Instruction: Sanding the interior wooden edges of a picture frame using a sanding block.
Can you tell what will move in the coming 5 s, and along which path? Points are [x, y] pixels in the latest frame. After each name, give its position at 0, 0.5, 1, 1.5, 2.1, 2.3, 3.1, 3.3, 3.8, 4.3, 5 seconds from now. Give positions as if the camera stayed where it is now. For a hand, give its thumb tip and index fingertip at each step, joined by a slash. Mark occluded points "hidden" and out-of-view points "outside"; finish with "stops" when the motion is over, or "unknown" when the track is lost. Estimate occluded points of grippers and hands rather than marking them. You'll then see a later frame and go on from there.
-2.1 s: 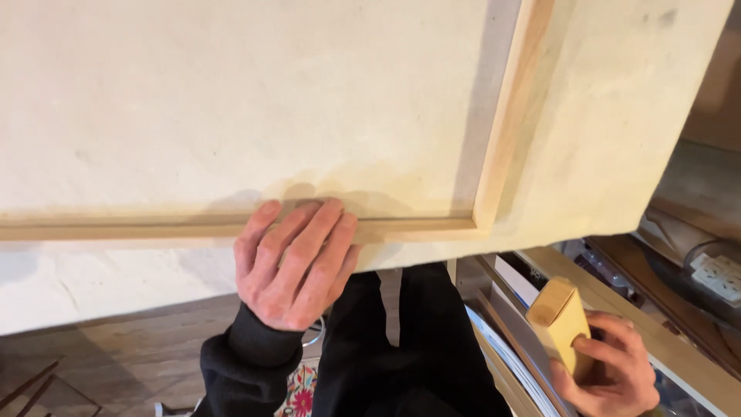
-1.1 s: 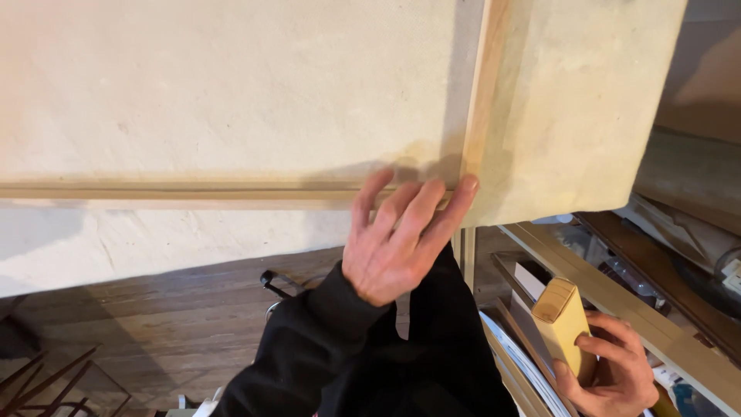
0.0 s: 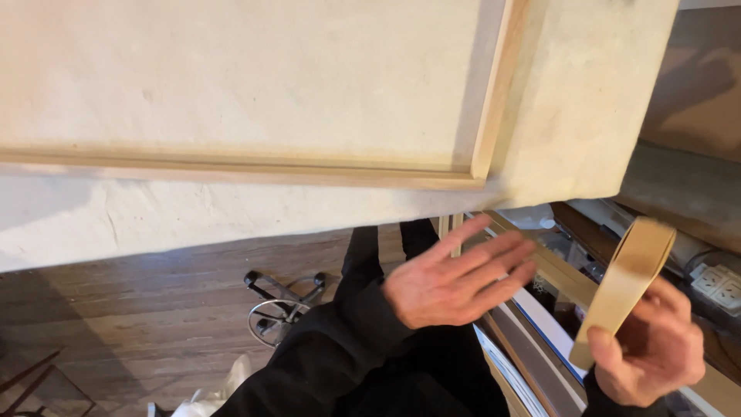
yellow sanding block: [622, 290] [474, 145] [502, 149] [488, 162] [493, 161] [447, 180] [461, 143] [501, 156] [475, 182] [472, 167] [489, 159]
light wooden picture frame: [284, 174] [276, 180] [249, 182] [240, 176] [233, 182] [228, 187] [237, 188] [236, 186] [241, 185] [243, 185] [233, 181]
left hand: [500, 284]/[528, 258] [377, 217]/[369, 189] [371, 213]/[366, 189] [364, 210]/[363, 184] [359, 215]/[357, 188] [357, 217]/[355, 189] [363, 219]/[364, 193] [365, 220]/[366, 193] [365, 217]/[367, 189] stops
right hand: [588, 327]/[632, 300] [468, 213]/[478, 171] [492, 203]/[504, 170] [483, 209]/[488, 180] [488, 209]/[489, 179] [442, 233]/[444, 199] [451, 201]/[458, 173] [491, 203]/[500, 172] [469, 236]/[474, 203] [468, 221]/[472, 184] [483, 214]/[488, 181]

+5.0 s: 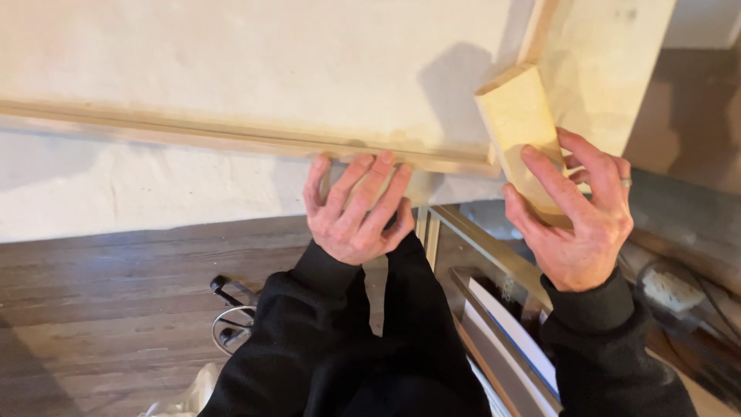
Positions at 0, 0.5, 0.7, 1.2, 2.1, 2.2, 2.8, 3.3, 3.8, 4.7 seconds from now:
yellow sanding block: [524, 141] [516, 141] [517, 140] [511, 148] [614, 252] [612, 252] [610, 253] [606, 254] [616, 254] [680, 232]
light wooden picture frame: [303, 145] [305, 150] [303, 149] [305, 152] [374, 116] [374, 116] [374, 116] [374, 116] [374, 116] [200, 97]
left hand: [399, 194]/[405, 165] [399, 197]/[404, 169] [396, 196]/[404, 167] [397, 199]/[404, 171] [450, 202]/[441, 167] [463, 199]/[451, 161] [465, 173]/[484, 154] [474, 178]/[487, 163] [488, 195]/[493, 169] [468, 182]/[492, 145]
right hand: [513, 193]/[526, 159] [503, 193]/[517, 156] [504, 191]/[518, 154] [497, 197]/[511, 167] [590, 273]/[626, 247] [591, 272]/[624, 256] [589, 274]/[621, 252] [585, 274]/[612, 255] [594, 275]/[622, 256] [669, 262]/[698, 226]

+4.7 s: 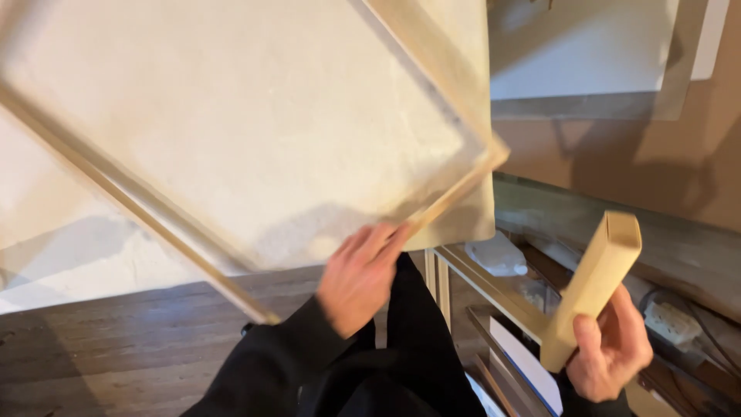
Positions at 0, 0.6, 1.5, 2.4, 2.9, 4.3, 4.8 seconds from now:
yellow sanding block: [592, 290] [543, 293] [529, 295] [556, 309] [519, 298] [403, 230] [404, 212]
light wooden picture frame: [150, 220] [277, 261] [276, 265] [364, 182] [244, 237] [242, 253] [240, 254]
left hand: [390, 254]/[404, 222] [294, 276]/[313, 247] [406, 308]/[405, 292] [356, 221]/[373, 182] [255, 250]/[261, 232] [325, 251]/[323, 239] [322, 251]/[322, 240]
right hand: [584, 319]/[608, 283] [534, 323]/[554, 277] [513, 322]/[538, 286] [541, 335]/[576, 294] [505, 328]/[530, 288] [415, 277]/[407, 256] [415, 264]/[408, 241]

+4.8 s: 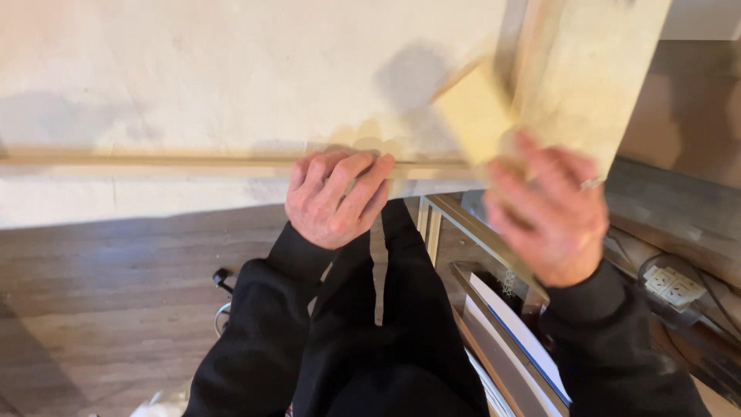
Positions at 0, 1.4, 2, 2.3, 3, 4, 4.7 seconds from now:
yellow sanding block: [489, 130] [482, 134] [480, 151] [480, 161] [519, 130] [474, 162] [518, 145]
right hand: [489, 197]/[493, 167] [491, 192]/[493, 173] [491, 212]/[489, 186] [494, 217]/[491, 193] [523, 185]/[525, 156] [496, 212]/[487, 192] [530, 195]/[535, 173]

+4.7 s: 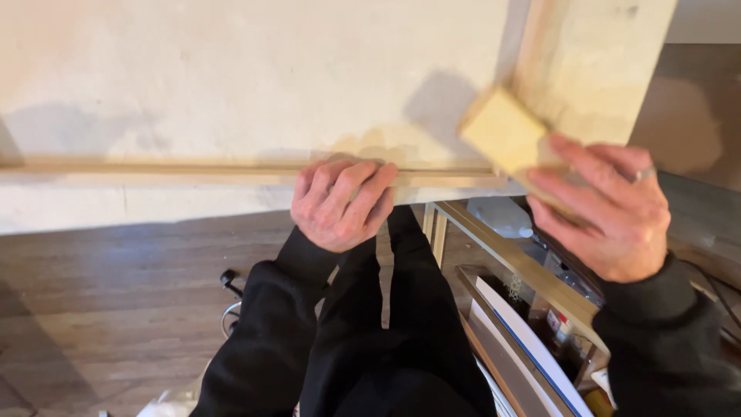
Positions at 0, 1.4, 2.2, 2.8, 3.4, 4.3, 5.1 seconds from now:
yellow sanding block: [522, 151] [516, 156] [505, 187] [528, 173] [652, 240] [727, 266] [558, 178]
light wooden picture frame: [264, 175] [258, 175] [274, 174] [275, 172] [264, 175] [271, 190] [294, 186]
left hand: [383, 178]/[390, 163] [384, 179]/[377, 176] [382, 178]/[380, 177] [384, 182]/[380, 179] [455, 196]/[486, 164] [519, 160]/[555, 106] [364, 193]/[374, 165]
right hand: [535, 200]/[539, 178] [529, 209]/[530, 189] [537, 225]/[525, 215] [548, 221]/[547, 198] [627, 278]/[662, 264] [695, 297]/[739, 263] [537, 245]/[562, 212]

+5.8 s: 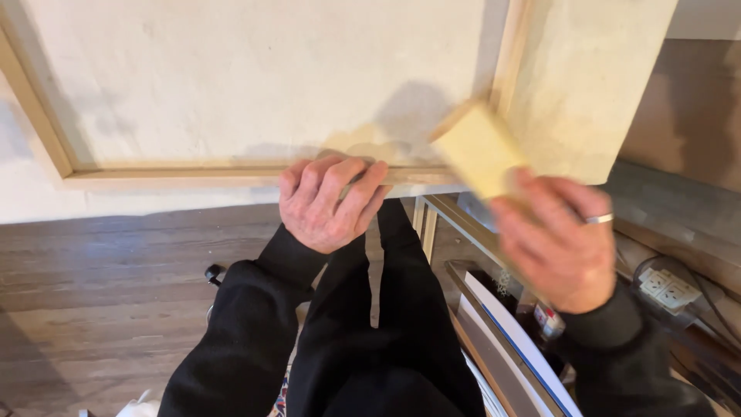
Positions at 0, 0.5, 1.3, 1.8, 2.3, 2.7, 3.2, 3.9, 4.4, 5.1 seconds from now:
yellow sanding block: [491, 162] [472, 158] [461, 159] [478, 131] [513, 128] [467, 161] [473, 134] [506, 158] [490, 162] [523, 126]
right hand: [508, 222]/[499, 210] [481, 225]/[478, 203] [473, 222]/[468, 201] [490, 203]/[488, 177] [515, 190]/[516, 170] [482, 226]/[475, 204] [487, 205]/[487, 180] [521, 214]/[513, 205] [483, 225]/[494, 203] [505, 193]/[516, 171]

